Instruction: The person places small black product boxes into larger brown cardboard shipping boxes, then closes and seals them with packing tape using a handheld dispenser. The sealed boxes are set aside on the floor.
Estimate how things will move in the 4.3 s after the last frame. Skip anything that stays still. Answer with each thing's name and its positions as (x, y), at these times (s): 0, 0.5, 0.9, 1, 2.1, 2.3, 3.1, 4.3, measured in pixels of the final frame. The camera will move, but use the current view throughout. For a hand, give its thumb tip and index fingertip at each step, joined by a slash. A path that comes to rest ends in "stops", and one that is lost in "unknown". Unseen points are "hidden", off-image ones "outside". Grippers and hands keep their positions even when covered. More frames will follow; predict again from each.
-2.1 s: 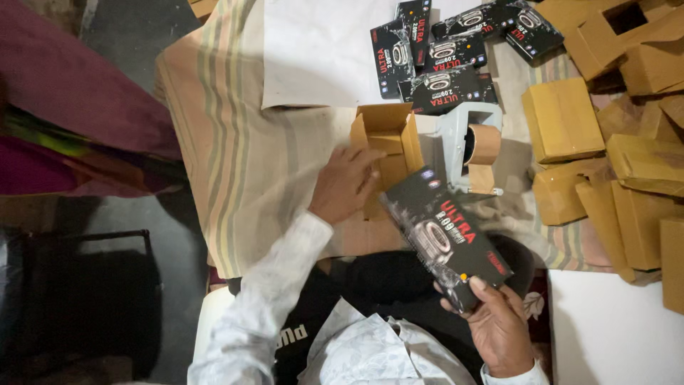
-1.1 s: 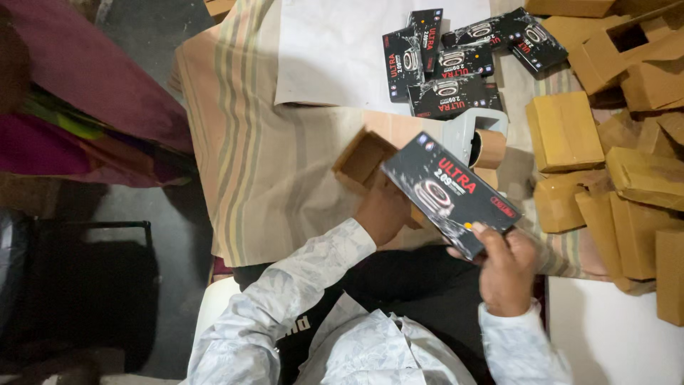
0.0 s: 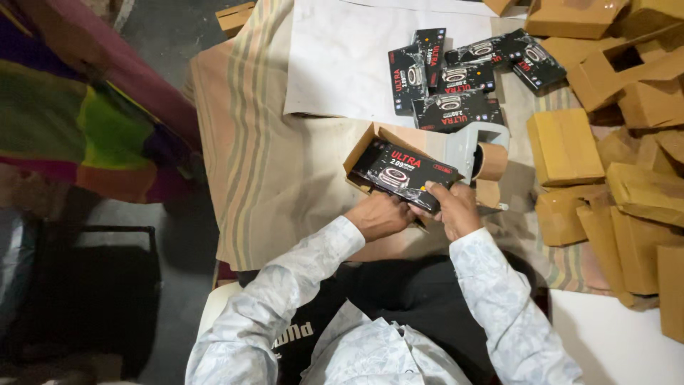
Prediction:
black ULTRA product box: (406, 173) (392, 169) (393, 164) (391, 162) (391, 166) (389, 167) (381, 168) (374, 161)
brown cardboard shipping box: (398, 171) (392, 170) (392, 165) (392, 163) (392, 168) (390, 169) (383, 168) (378, 158)
left hand: (400, 215)/(400, 211) (414, 218)/(436, 167) (415, 210)/(437, 175) (417, 208)/(440, 171) (395, 204)/(403, 190) (397, 205)/(390, 193) (390, 202)/(379, 193) (368, 195)/(355, 152)
right hand: (430, 180)/(427, 179) (426, 182)/(427, 177) (423, 201)/(442, 214) (420, 202)/(441, 212) (424, 216)/(427, 204) (427, 212)/(425, 205) (428, 198)/(424, 186) (386, 202)/(389, 190)

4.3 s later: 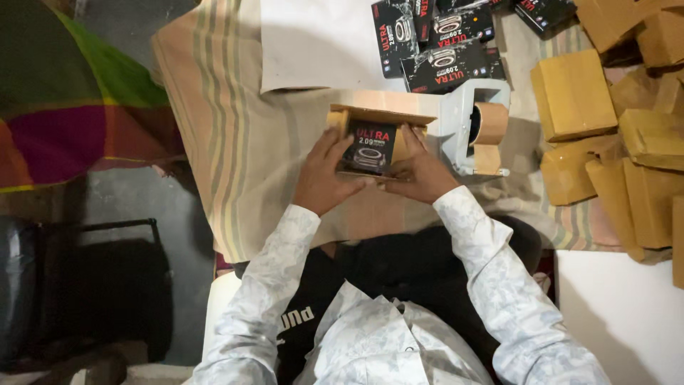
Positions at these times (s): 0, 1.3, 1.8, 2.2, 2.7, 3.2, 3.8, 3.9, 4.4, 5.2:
brown cardboard shipping box: (374, 143) (387, 142) (388, 136) (389, 135) (389, 135) (389, 135) (389, 135) (393, 133) (389, 131) (392, 139)
strip of brown packing tape: hidden hidden (481, 164) (479, 160) (485, 169) (479, 193) (452, 219) (455, 213) (388, 123) (388, 131)
left hand: (366, 184)/(348, 139) (399, 183)/(405, 130) (412, 165)/(441, 139) (416, 158)/(457, 152) (411, 156)/(456, 150) (409, 156)/(454, 152) (407, 156)/(457, 151) (408, 150)/(463, 147) (418, 168)/(422, 156) (383, 131)/(385, 107)
right hand: (385, 190)/(388, 176) (508, 171)/(510, 169) (485, 157)/(486, 162) (483, 152)/(486, 154) (493, 170)/(493, 185) (483, 191)/(480, 198) (456, 216)/(462, 219) (454, 214)/(458, 223) (394, 115)/(403, 129) (388, 130)/(410, 146)

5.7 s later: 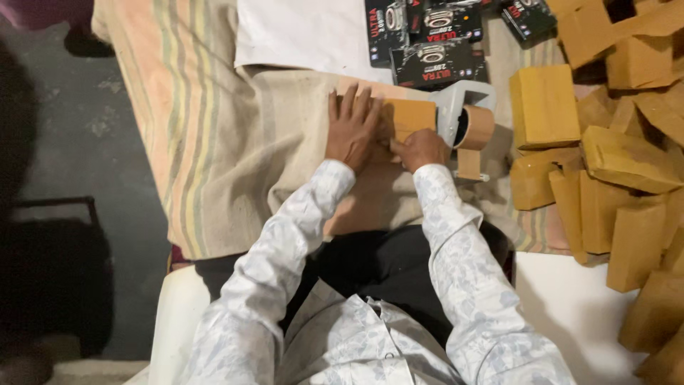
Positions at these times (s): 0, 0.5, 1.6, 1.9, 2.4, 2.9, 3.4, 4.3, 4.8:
brown cardboard shipping box: (385, 130) (385, 133) (363, 149) (355, 148) (355, 149) (353, 147) (355, 149) (359, 148) (377, 139)
left hand: (377, 123)/(381, 100) (398, 142)/(406, 111) (331, 119)/(321, 106) (326, 119)/(318, 114) (327, 110)/(320, 116) (327, 108)/(320, 115) (330, 108)/(320, 116) (362, 157)/(373, 125) (358, 162)/(355, 125)
right hand: (389, 140)/(403, 156) (392, 165)/(405, 169) (334, 123)/(345, 115) (358, 118)/(370, 120) (337, 117)/(344, 120) (344, 114)/(353, 119) (355, 140)/(373, 108) (370, 190)/(386, 130) (384, 161)/(404, 124)

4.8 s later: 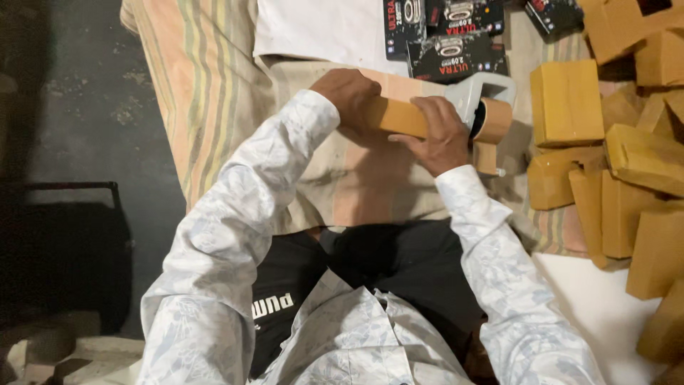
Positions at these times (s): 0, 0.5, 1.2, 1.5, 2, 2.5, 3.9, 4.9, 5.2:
brown cardboard shipping box: (389, 115) (374, 119) (365, 102) (363, 102) (366, 108) (372, 110) (403, 107) (400, 114) (383, 105)
left hand: (369, 139)/(367, 101) (341, 73)/(321, 74) (317, 74)/(311, 73) (318, 73)/(313, 71) (331, 73)/(332, 68) (329, 72)/(329, 69) (389, 128)/(389, 95) (431, 102)/(431, 53) (388, 63)/(352, 58)
right hand: (396, 139)/(417, 100) (400, 95)/(407, 100) (348, 71)/(360, 71) (379, 74)/(391, 71) (374, 78)/(385, 72) (397, 103)/(420, 75) (398, 107)/(429, 78) (390, 157)/(407, 130) (409, 124)/(424, 102)

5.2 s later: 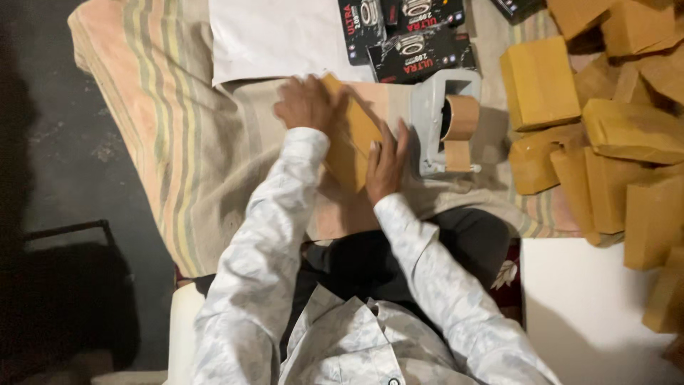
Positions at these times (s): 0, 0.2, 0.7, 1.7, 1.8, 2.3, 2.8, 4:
brown cardboard shipping box: (347, 133) (338, 131) (334, 131) (343, 165) (346, 170) (342, 178) (354, 156) (371, 143)
left hand: (346, 93)/(312, 92) (309, 111)/(283, 124) (298, 114)/(275, 101) (313, 95)/(288, 76) (329, 142)/(297, 118) (339, 216)/(347, 216) (348, 200)/(350, 195) (364, 187)/(370, 188)
right hand: (374, 148)/(385, 126) (369, 113)/(369, 95) (313, 115)/(324, 94) (363, 168)/(383, 164) (365, 183)/(385, 173) (335, 186)/(351, 147) (340, 120)/(357, 100) (347, 143)/(364, 104)

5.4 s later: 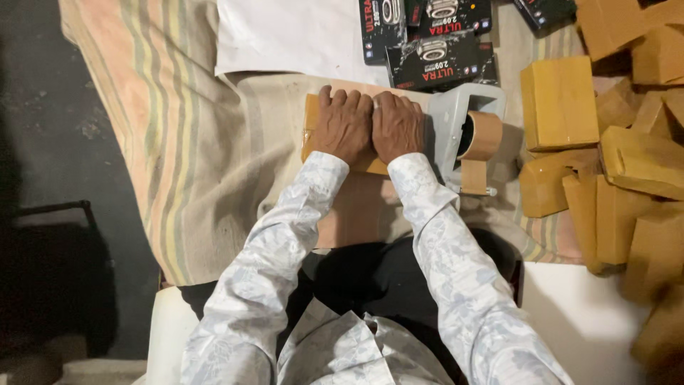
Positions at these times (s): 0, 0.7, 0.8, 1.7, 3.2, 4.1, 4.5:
brown cardboard shipping box: (361, 134) (365, 138) (363, 136) (365, 138) (362, 141) (341, 91) outside
left hand: (369, 110)/(367, 105) (364, 103)/(352, 108) (359, 107)/(345, 108) (354, 98)/(335, 107) (347, 148)/(292, 119) (298, 121)/(303, 128) (268, 4)/(281, 26)
right hand: (377, 104)/(379, 102) (371, 103)/(378, 111) (370, 104)/(379, 112) (383, 104)/(392, 107) (394, 153)/(422, 132) (406, 136)/(415, 109) (374, 195)/(375, 166)

